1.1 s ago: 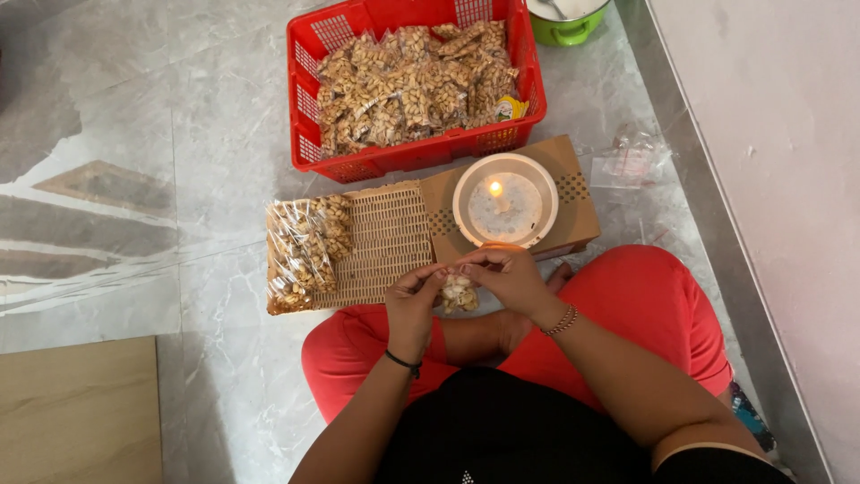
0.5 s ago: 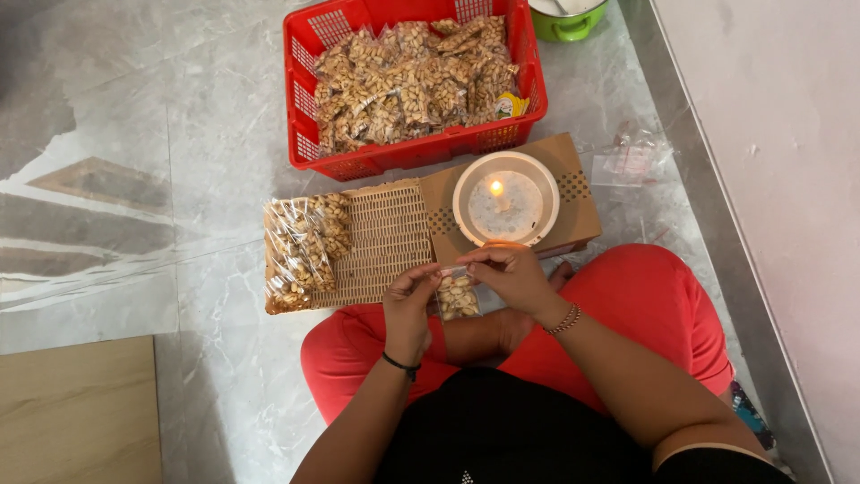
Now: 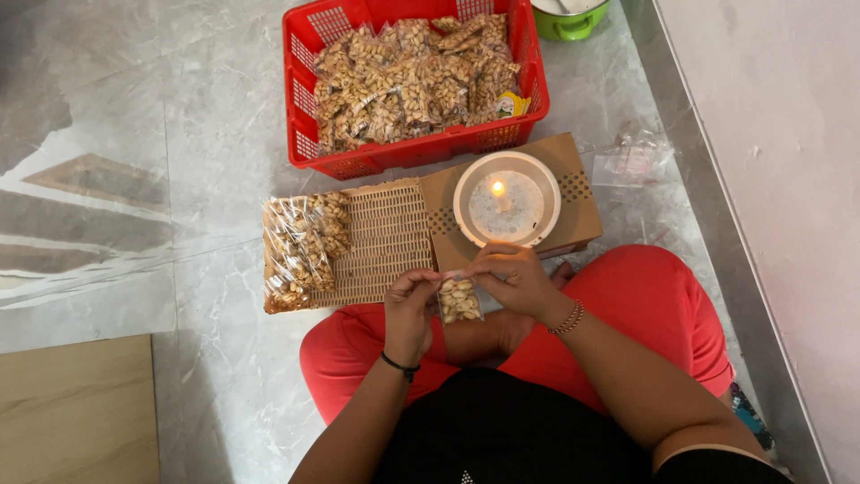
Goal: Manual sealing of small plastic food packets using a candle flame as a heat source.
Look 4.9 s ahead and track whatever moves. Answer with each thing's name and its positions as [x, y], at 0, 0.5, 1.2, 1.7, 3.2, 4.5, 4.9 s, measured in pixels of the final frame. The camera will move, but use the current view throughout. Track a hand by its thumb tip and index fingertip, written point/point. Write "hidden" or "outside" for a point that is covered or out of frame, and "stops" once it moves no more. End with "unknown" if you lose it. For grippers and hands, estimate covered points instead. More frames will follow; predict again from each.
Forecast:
small clear plastic packet of nuts: [458, 297] [455, 299] [461, 294] [457, 291] [482, 226] [505, 221] [516, 218]
left hand: [436, 277]/[437, 277] [444, 275]/[433, 285] [451, 277]/[449, 269] [446, 272]/[449, 267] [464, 211]/[461, 216] [485, 205]/[483, 208] [495, 203]/[496, 205]
right hand: [469, 269]/[460, 274] [468, 277]/[456, 284] [463, 275]/[465, 282] [463, 272]/[460, 278] [494, 203]/[493, 208] [518, 198]/[516, 200] [530, 195]/[526, 198]

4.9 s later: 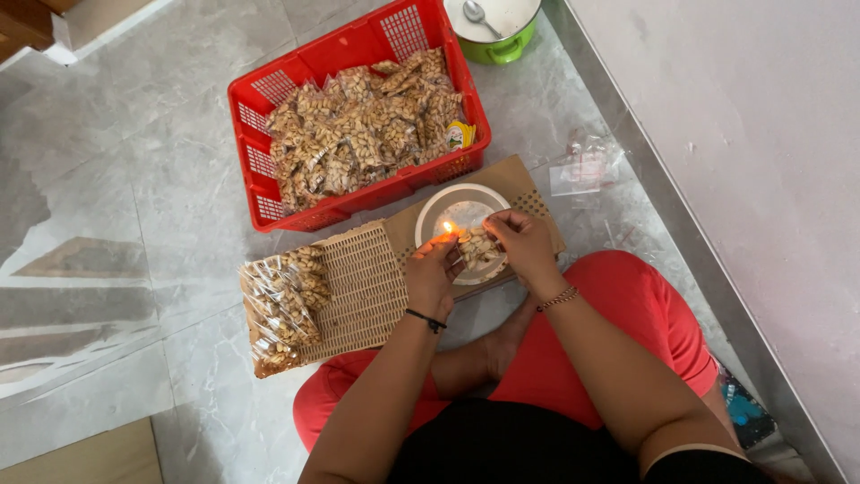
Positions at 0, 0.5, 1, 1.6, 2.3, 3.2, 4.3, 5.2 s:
small clear plastic packet of nuts: [477, 246] [471, 249] [441, 266] [410, 311] [394, 313] [404, 319] [414, 306] [419, 299]
left hand: [455, 235]/[456, 236] [449, 239]/[449, 239] [419, 261]/[420, 261] [397, 300]/[398, 298] [393, 319]/[389, 312] [404, 327]/[401, 317] [412, 305]/[413, 301] [407, 304]/[407, 298]
right hand: [486, 223]/[483, 225] [482, 224]/[477, 228] [451, 242]/[451, 245] [409, 298]/[404, 292] [399, 332]/[399, 313] [409, 332]/[413, 321] [423, 309]/[425, 298] [425, 304]/[427, 298]

